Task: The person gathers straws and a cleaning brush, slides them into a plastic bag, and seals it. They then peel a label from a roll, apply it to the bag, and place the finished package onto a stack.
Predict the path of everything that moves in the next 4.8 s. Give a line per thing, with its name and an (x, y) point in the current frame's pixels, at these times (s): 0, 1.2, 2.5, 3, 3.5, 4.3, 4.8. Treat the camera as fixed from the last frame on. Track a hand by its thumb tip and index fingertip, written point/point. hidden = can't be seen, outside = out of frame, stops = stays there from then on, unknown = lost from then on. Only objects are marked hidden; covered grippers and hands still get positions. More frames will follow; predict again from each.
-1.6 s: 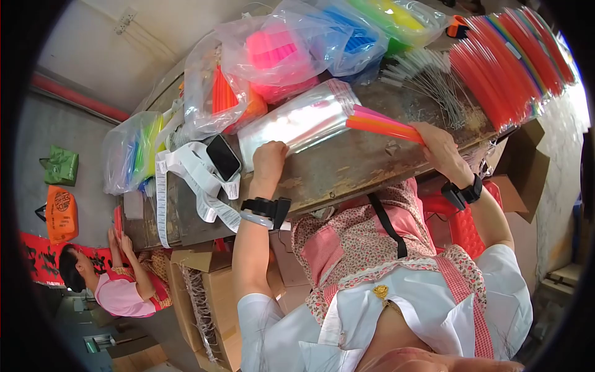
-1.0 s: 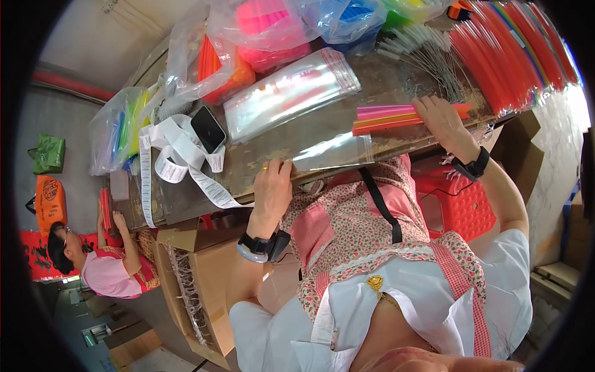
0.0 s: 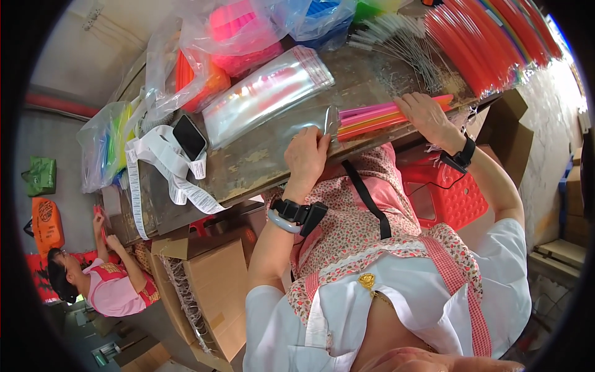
pink and orange straws: (392, 114) (386, 107) (376, 128) (345, 135) (297, 155) (291, 150) (297, 147)
clear plastic bag: (284, 146) (281, 146) (293, 148) (288, 148) (291, 147) (288, 141) (295, 138)
left hand: (329, 136)/(317, 138) (327, 133)/(320, 135) (333, 124)/(316, 125) (329, 117)/(312, 124) (324, 111)/(310, 117) (240, 155)/(233, 162) (249, 155)/(242, 154)
right hand: (409, 113)/(398, 98) (404, 108)/(391, 90) (391, 126)/(377, 109) (353, 142)/(336, 125) (340, 143)/(340, 110) (326, 139)/(331, 104) (330, 137)/(338, 100)

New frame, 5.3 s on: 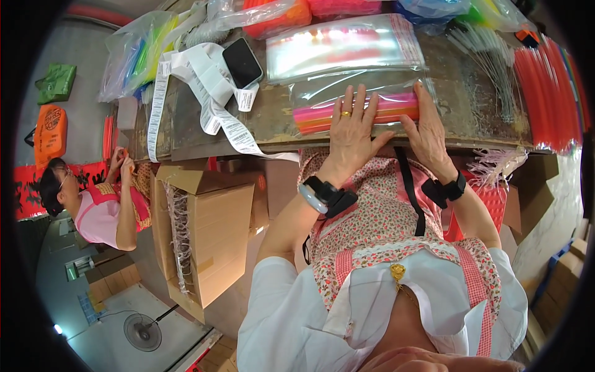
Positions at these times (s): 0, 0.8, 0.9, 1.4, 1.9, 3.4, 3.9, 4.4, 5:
pink and orange straws: (355, 112) (353, 109) (359, 109) (354, 112) hidden (355, 108) (367, 108) stops
clear plastic bag: (355, 102) (353, 99) (359, 99) (358, 102) hidden (359, 97) (369, 96) stops
blue straws: hidden hidden hidden hidden hidden outside (393, 53) (423, 62) (372, 91)
right hand: (398, 116)/(416, 83) (420, 117)/(436, 84) (418, 123)/(435, 89) (468, 12)/outside outside outside (445, 120)/(435, 108) (453, 118)/(445, 102) (429, 143)/(433, 110)

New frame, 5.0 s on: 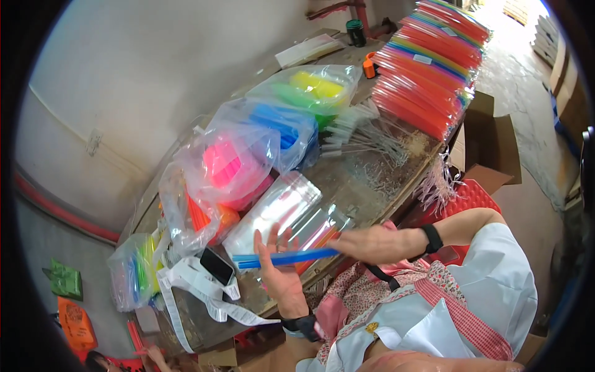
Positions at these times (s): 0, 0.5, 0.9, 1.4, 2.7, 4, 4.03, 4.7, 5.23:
pink and orange straws: (316, 249) (316, 249) (316, 249) (316, 249) (316, 249) (316, 249) (316, 249) (316, 249) (302, 267)
clear plastic bag: (313, 239) (313, 239) (313, 239) (313, 239) (313, 239) (313, 239) (313, 239) (313, 239) (302, 259)
blue straws: (288, 258) (308, 281) (304, 286) hidden (306, 296) (287, 275) (289, 271) (336, 219) (370, 193)
yellow and green straws: hidden hidden hidden hidden (300, 283) (283, 264) (285, 260) (328, 213) (362, 190)
left hand: (261, 244)/(259, 229) (267, 260)/(272, 253) (269, 267)/(274, 261) unknown
right hand: (346, 252)/(329, 235) (319, 110)/(320, 109) (318, 97)/(318, 96) (307, 101)/(308, 100) (270, 235)/(248, 224) (331, 247)/(320, 244) (329, 244)/(317, 241) (349, 207)/(330, 203) (374, 177)/(360, 176)

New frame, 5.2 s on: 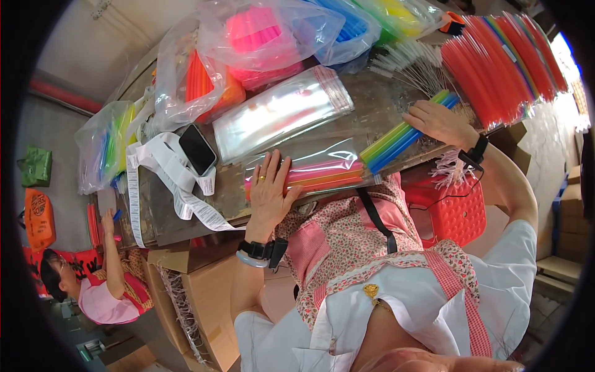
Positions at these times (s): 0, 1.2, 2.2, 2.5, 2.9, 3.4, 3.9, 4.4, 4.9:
blue straws: (409, 137) (391, 142) (358, 142) (303, 158) (305, 161) stops
yellow and green straws: (403, 128) (381, 135) (356, 130) (300, 148) (301, 149) (301, 149) (299, 152) (298, 154) (303, 152)
left hand: (302, 186)/(287, 159) (305, 186)/(285, 157) (304, 182)/(286, 153) (307, 181)/(293, 154) (315, 178)/(299, 155) (259, 158)/(258, 157) (320, 169)/(306, 143) (337, 172)/(326, 142) unknown
right hand: (421, 124)/(409, 113) (399, 130)/(386, 120) (398, 129)/(403, 105) (345, 138)/(348, 105) (345, 139)/(352, 104) (343, 144)/(349, 110) unknown

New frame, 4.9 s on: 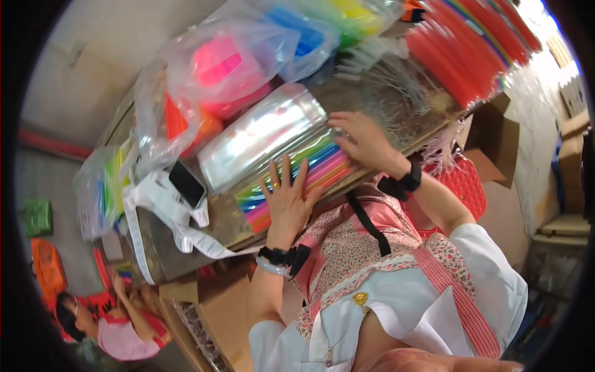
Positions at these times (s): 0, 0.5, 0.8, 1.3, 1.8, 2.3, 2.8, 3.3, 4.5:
wire cleaning brush: hidden hidden hidden hidden (385, 66) (412, 26) (369, 106) (365, 116) (356, 127)
right hand: (342, 135)/(335, 117) (386, 77)/(387, 73) (386, 58)/(385, 53) (382, 60)/(377, 55) (388, 72)/(386, 70) (420, 44)/(412, 41) (391, 116)/(380, 111) (389, 110)/(372, 106) (378, 120)/(370, 118)

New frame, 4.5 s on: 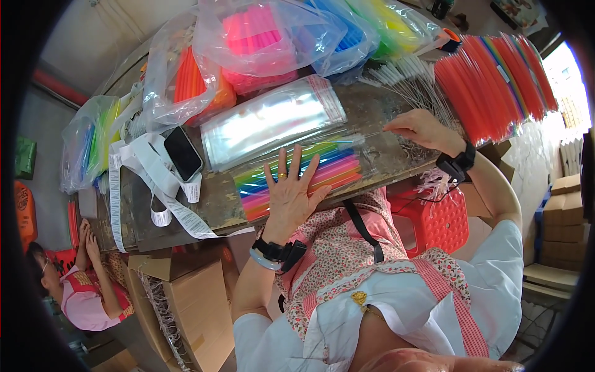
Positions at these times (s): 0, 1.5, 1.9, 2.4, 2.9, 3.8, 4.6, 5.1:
wire cleaning brush: (372, 135) (321, 135) (310, 139) hidden hidden hidden hidden hidden
right hand: (394, 133)/(387, 129) (362, 127)/(354, 109) (359, 136)/(355, 106) (350, 140)/(348, 110) (360, 139)/(359, 116) (376, 132)/(367, 124) (353, 114)/(359, 110) (352, 114)/(357, 112)

